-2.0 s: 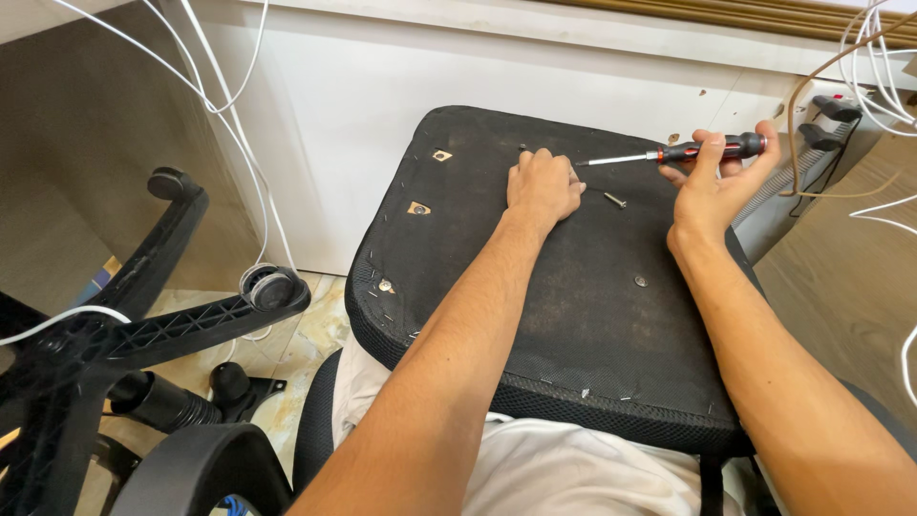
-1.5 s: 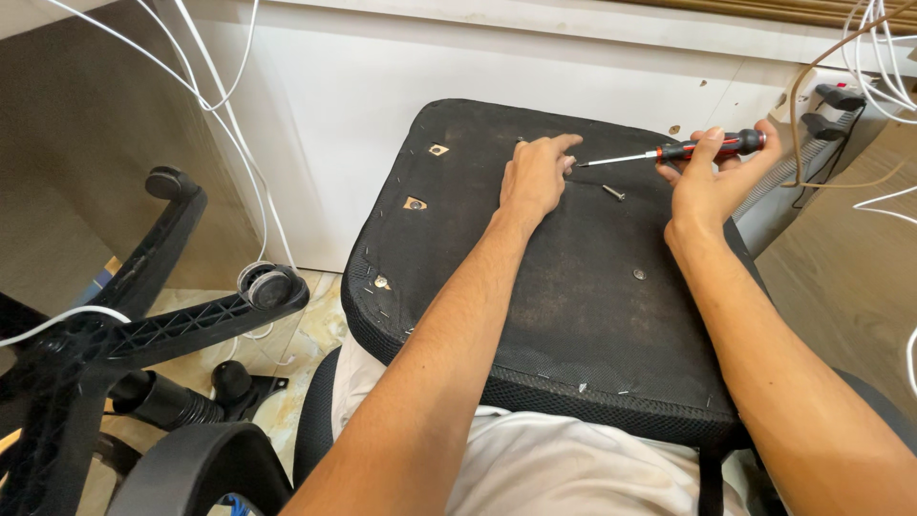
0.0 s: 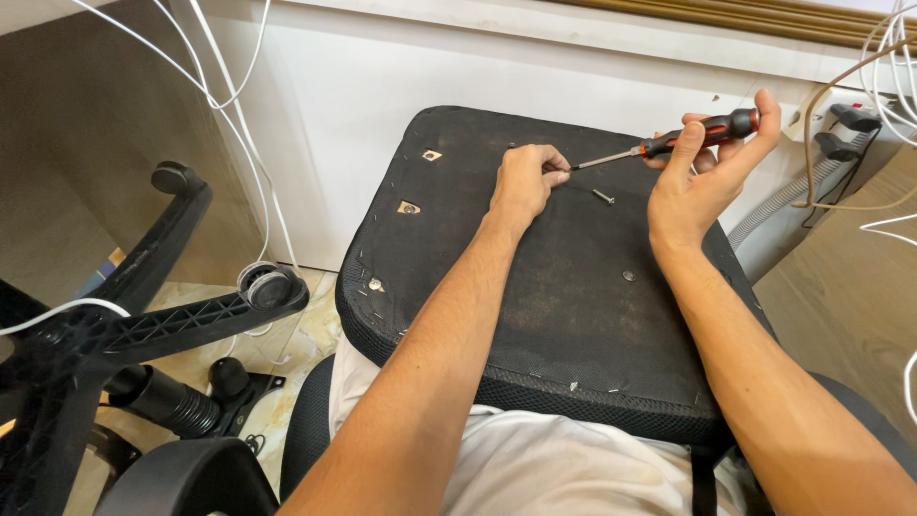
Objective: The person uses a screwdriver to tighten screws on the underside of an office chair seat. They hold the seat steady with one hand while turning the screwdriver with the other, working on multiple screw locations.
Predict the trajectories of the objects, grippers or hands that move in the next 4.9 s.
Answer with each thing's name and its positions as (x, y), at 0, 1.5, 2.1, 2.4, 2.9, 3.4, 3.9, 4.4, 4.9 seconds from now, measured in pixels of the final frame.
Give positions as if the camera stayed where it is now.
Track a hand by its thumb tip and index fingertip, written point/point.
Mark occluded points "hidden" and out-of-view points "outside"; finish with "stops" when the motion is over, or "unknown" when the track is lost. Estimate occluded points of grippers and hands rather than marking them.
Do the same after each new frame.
red and black screwdriver: (671, 140) (661, 136) (636, 110) (639, 96) (639, 101) (646, 117) (653, 116) (643, 119) (645, 120)
right hand: (693, 131)/(758, 107) (670, 122)/(741, 90) (641, 95)/(688, 49) (634, 98)/(687, 31) (647, 92)/(688, 46) (670, 112)/(719, 66) (671, 105)/(728, 68) (654, 110)/(706, 70) (649, 114)/(712, 74)

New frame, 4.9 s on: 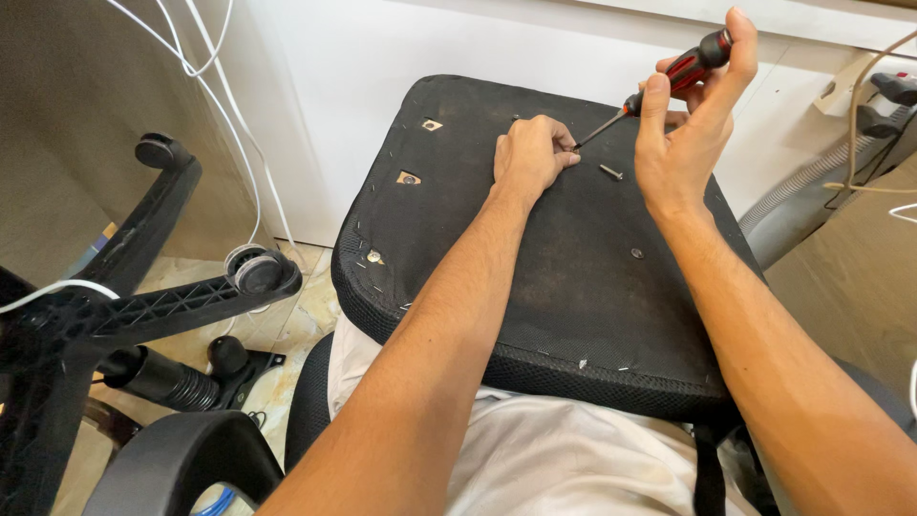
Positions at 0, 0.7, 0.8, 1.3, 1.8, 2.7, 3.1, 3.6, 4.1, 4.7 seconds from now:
red and black screwdriver: (658, 90) (675, 87) (678, 88) (669, 97) (682, 104) (670, 117) (670, 119) (674, 114) (666, 114) (636, 83)
small metal screw: (573, 151) (574, 148) (561, 164) (558, 166) (557, 166) (554, 167) (558, 172) (572, 166) (570, 165) (561, 157)
left hand: (575, 161)/(570, 152) (571, 153)/(565, 151) (565, 152)/(563, 150) (548, 157)/(558, 155) (551, 166)/(558, 159) (551, 157)/(543, 157) (556, 169)/(557, 165) (566, 170)/(571, 160) (568, 173)/(569, 161) (562, 171)/(563, 163)
right hand: (662, 84)/(736, 36) (698, 97)/(765, 53) (700, 97)/(771, 48) (685, 100)/(759, 55) (695, 104)/(781, 60) (685, 106)/(764, 62) (687, 102)/(766, 63) (689, 100)/(773, 63) (673, 104)/(755, 61) (651, 70)/(701, 11)

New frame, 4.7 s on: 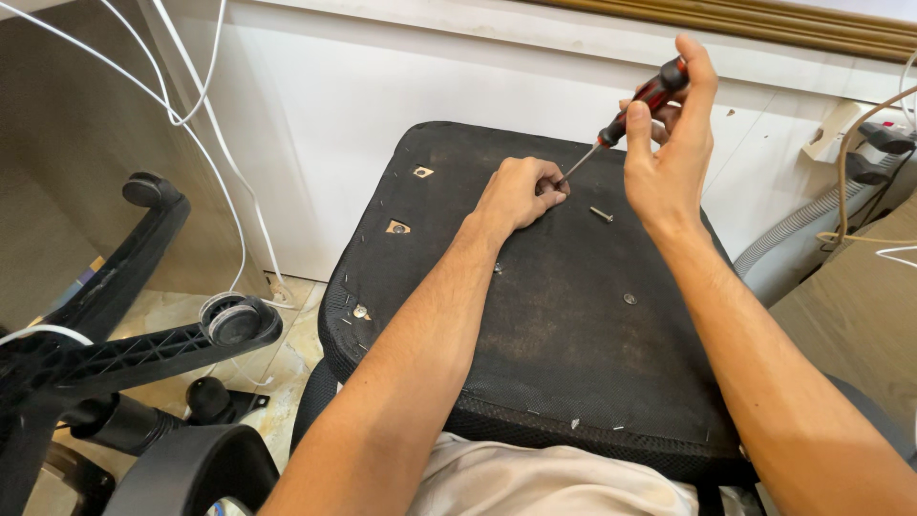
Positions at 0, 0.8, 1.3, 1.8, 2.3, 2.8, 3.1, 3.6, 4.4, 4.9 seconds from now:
red and black screwdriver: (626, 119) (655, 139) (655, 141) (657, 145) (656, 149) (656, 147) (645, 134) stops
right hand: (641, 107)/(685, 54) (670, 125)/(743, 90) (669, 127)/(739, 99) (670, 131)/(744, 106) (675, 133)/(741, 95) (676, 132)/(744, 88) (646, 125)/(716, 69) (650, 121)/(710, 69) (657, 124)/(717, 70) (661, 127)/(713, 75)

